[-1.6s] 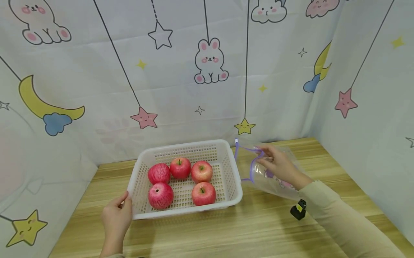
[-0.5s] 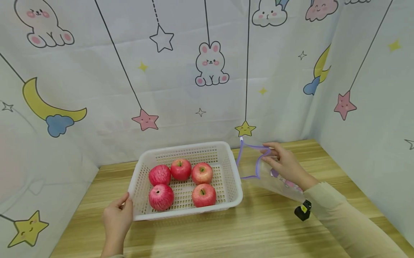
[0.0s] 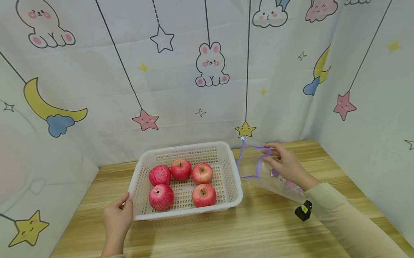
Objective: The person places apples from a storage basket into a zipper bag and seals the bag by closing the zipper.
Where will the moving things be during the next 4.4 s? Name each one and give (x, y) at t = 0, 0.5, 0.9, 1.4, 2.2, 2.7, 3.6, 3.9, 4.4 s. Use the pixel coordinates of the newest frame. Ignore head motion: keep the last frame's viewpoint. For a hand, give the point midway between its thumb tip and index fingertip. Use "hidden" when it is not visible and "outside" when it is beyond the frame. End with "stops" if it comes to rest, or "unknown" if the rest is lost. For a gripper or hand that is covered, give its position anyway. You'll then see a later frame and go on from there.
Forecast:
left hand: (127, 195) (127, 194) (127, 193) (127, 194) (134, 190) (137, 187) (150, 179) (152, 177) (155, 174)

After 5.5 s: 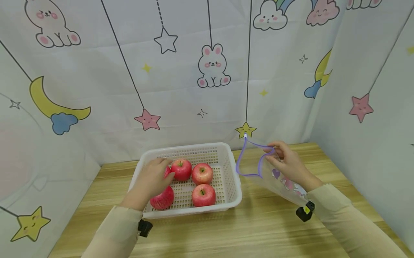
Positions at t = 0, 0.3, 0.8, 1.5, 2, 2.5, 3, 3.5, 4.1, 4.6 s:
left hand: (170, 167) (174, 166) (182, 166) (186, 162) (191, 161) (195, 162) (199, 162) (199, 163) (200, 162) (203, 163)

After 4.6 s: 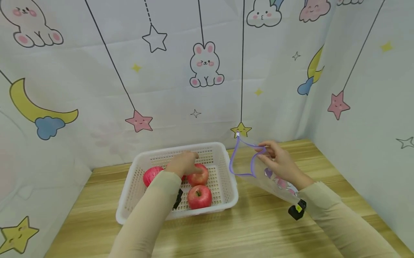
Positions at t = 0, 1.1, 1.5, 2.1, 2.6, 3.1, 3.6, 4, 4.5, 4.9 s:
left hand: (198, 164) (199, 171) (199, 171) (200, 173) (201, 173) (198, 173) (200, 170) stops

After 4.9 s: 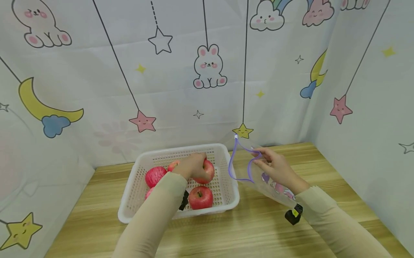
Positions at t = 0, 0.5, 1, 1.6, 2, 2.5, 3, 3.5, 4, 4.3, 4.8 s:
red apple with yellowish top: (205, 171) (207, 170) (208, 169) (210, 168) (212, 167) (214, 166) (216, 166) (220, 165) (226, 165) (229, 166) (231, 167)
left hand: (204, 169) (206, 168) (208, 167) (208, 166) (210, 164) (212, 163) (215, 163) (220, 162) (226, 162) (228, 163) (230, 164)

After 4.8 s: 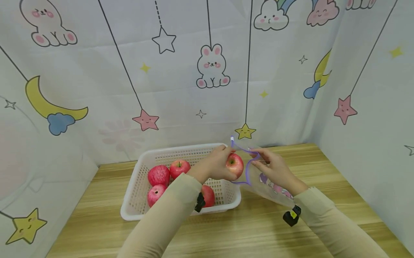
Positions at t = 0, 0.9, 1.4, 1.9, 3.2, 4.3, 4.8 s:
red apple with yellowish top: (234, 166) (238, 167) (239, 166) (239, 166) (242, 167) (266, 184) (267, 183)

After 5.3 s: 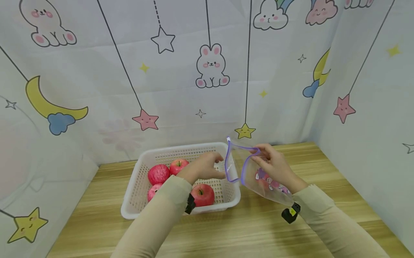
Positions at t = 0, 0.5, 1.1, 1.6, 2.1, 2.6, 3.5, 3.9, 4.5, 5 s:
left hand: (220, 167) (216, 172) (211, 176) (210, 179) (209, 181) (206, 185) (205, 194) stops

